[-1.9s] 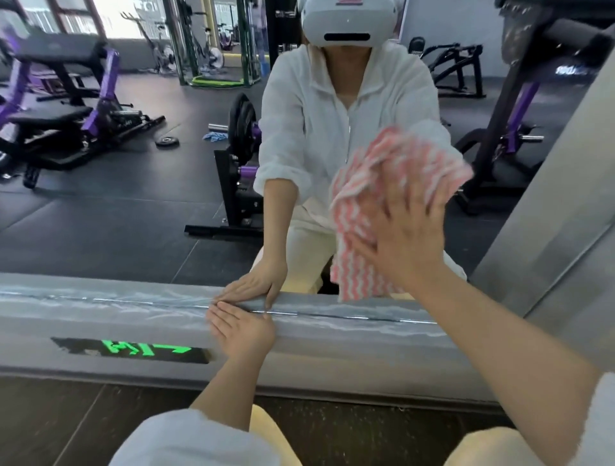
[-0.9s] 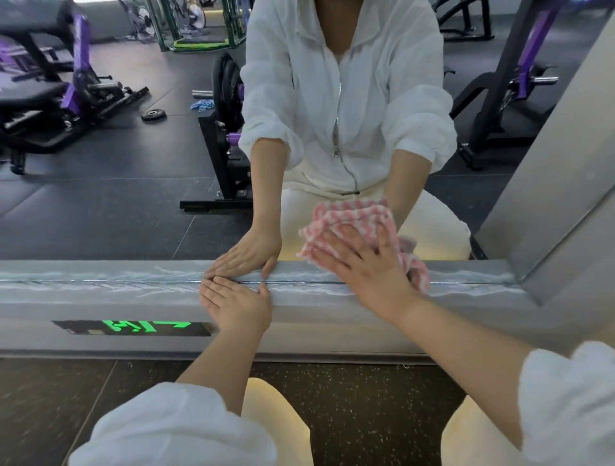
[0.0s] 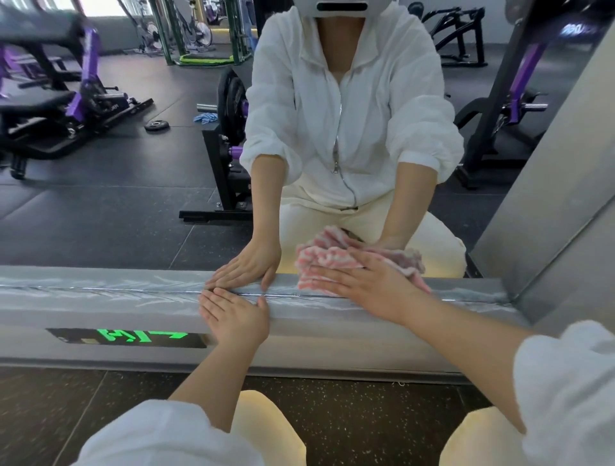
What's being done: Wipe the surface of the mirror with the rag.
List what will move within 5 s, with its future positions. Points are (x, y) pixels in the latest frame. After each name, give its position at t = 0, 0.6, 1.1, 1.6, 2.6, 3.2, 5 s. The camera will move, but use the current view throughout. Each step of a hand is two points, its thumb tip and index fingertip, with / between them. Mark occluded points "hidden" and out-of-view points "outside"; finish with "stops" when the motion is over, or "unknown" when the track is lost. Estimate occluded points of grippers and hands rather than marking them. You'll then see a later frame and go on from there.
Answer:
pink and white striped rag: (351, 269) (319, 205) (293, 151) (227, 25) (391, 80) (191, 51) (214, 268)
left hand: (255, 292)/(210, 287) (332, 207)/(300, 170) (292, 76)/outside outside (447, 23)/outside outside (238, 289)/(259, 282)
right hand: (354, 282)/(311, 279) (328, 191)/(323, 146) (368, 97)/(388, 32) (357, 116)/(383, 51) (461, 137)/(493, 84) (360, 145)/(366, 96) (313, 278)/(304, 258)

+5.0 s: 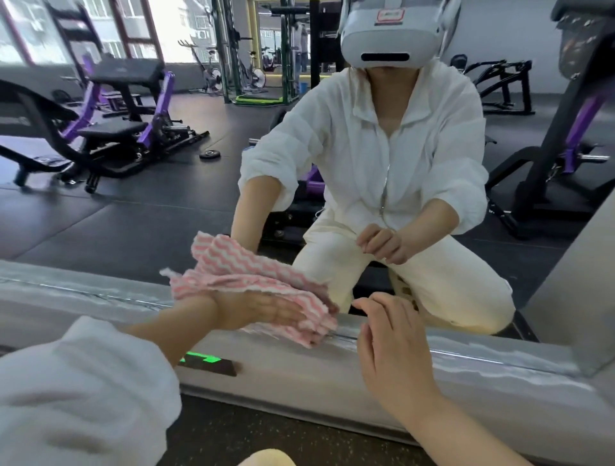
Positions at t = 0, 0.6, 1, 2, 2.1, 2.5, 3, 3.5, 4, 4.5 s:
pink and white striped rag: (258, 296) (266, 44) (222, 3) outside outside outside outside (67, 15) outside outside
left hand: (278, 321)/(298, 315) (287, 43)/outside (245, 8)/outside outside outside outside outside outside outside outside
right hand: (367, 323)/(358, 300) (314, 138)/(293, 78) (239, 1)/outside outside outside outside outside (38, 31)/outside outside outside

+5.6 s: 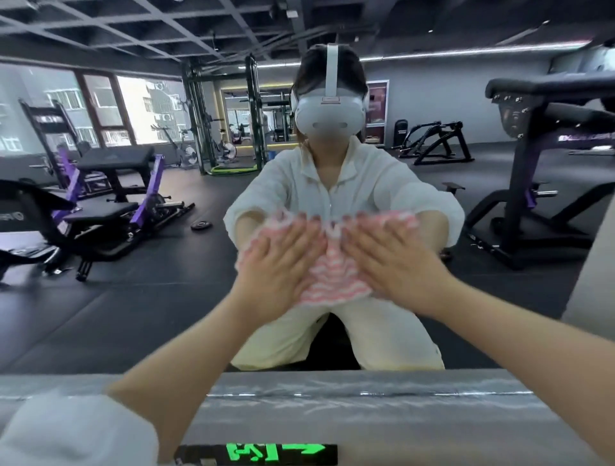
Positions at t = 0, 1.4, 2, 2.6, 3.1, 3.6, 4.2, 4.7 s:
pink and white striped rag: (330, 258) (305, 382) (259, 142) (160, 45) (161, 46) (58, 93) (252, 147) (115, 176)
left hand: (313, 272)/(324, 226) (264, 400)/(286, 367) (261, 157)/(231, 94) (140, 61)/outside (152, 83)/(142, 4) (76, 145)/(32, 83) (227, 180)/(232, 131) (130, 214)/(41, 155)
right hand: (358, 259)/(344, 227) (342, 390)/(309, 363) (265, 160)/(277, 100) (195, 40)/outside (178, 44)/outside (60, 111)/(50, 50) (248, 177)/(285, 121) (142, 199)/(126, 151)

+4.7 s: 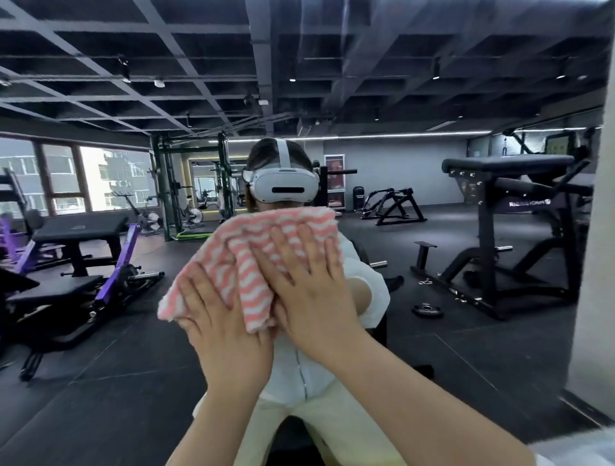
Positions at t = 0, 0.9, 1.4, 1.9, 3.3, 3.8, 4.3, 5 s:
pink and white striped rag: (255, 267) (315, 336) (335, 373) (364, 439) outside (333, 365) (319, 401) (311, 114)
left hand: (263, 306)/(214, 253) (305, 374)/(294, 322) (326, 402)/(320, 351) (351, 464)/(377, 422) outside (307, 383)/(331, 346) (286, 429)/(317, 388) (297, 162)/(296, 99)
right hand: (268, 289)/(260, 241) (322, 363)/(324, 312) (333, 397)/(345, 347) outside/(383, 421) outside (341, 381)/(351, 346) (336, 435)/(327, 393) (304, 139)/(324, 86)

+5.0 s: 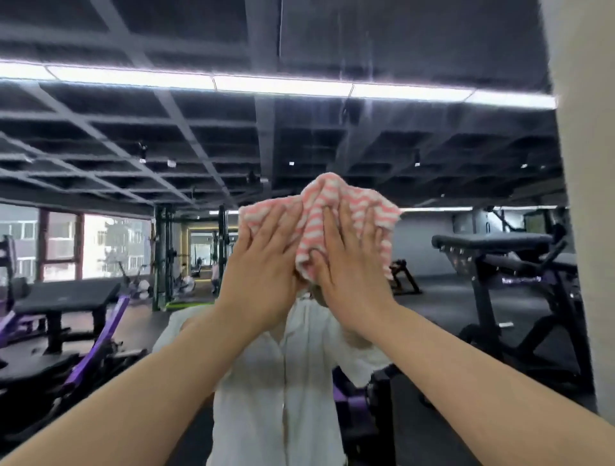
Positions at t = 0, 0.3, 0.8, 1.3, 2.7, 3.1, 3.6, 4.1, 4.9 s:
pink and white striped rag: (320, 226) (328, 159) (386, 109) (283, 86) (237, 25) (310, 41) (358, 104) (251, 142) (283, 360)
left hand: (307, 264)/(307, 212) (321, 193)/(324, 138) (375, 129)/(380, 80) (275, 103)/(274, 59) (226, 37)/outside (304, 47)/outside (349, 117)/(359, 60) (248, 156)/(236, 96) (274, 391)/(265, 334)
right hand: (315, 249)/(331, 204) (321, 171)/(345, 125) (384, 115)/(411, 81) (274, 101)/(294, 49) (234, 42)/outside (317, 61)/(320, 22) (348, 127)/(365, 84) (248, 174)/(257, 127) (285, 395)/(297, 340)

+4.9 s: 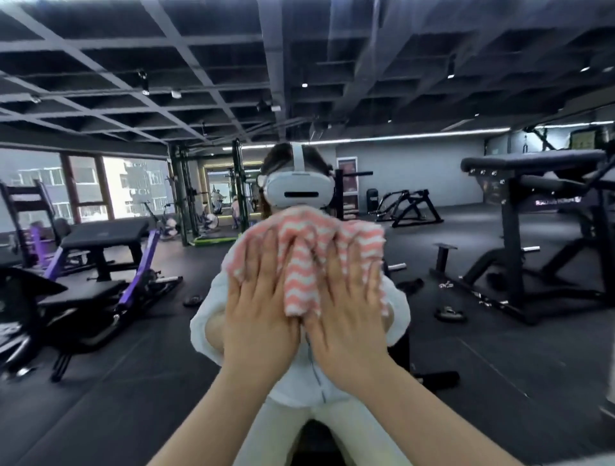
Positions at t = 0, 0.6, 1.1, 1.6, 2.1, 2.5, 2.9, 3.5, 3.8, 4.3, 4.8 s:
pink and white striped rag: (306, 261) outside outside (254, 243) outside outside (158, 208) (156, 336) (189, 438) outside (131, 334)
left hand: (298, 290)/(285, 234) outside/(353, 453) outside (248, 261)/(218, 216) outside/(253, 461) outside (145, 245)/(119, 199) (169, 369)/(138, 317) outside/(179, 429) outside (136, 365)/(104, 325)
right hand: (308, 292)/(319, 242) outside outside/(334, 465) (271, 266)/(274, 222) outside outside (173, 229)/(171, 173) (180, 352)/(164, 309) (229, 452)/(191, 417) outside (152, 347)/(143, 299)

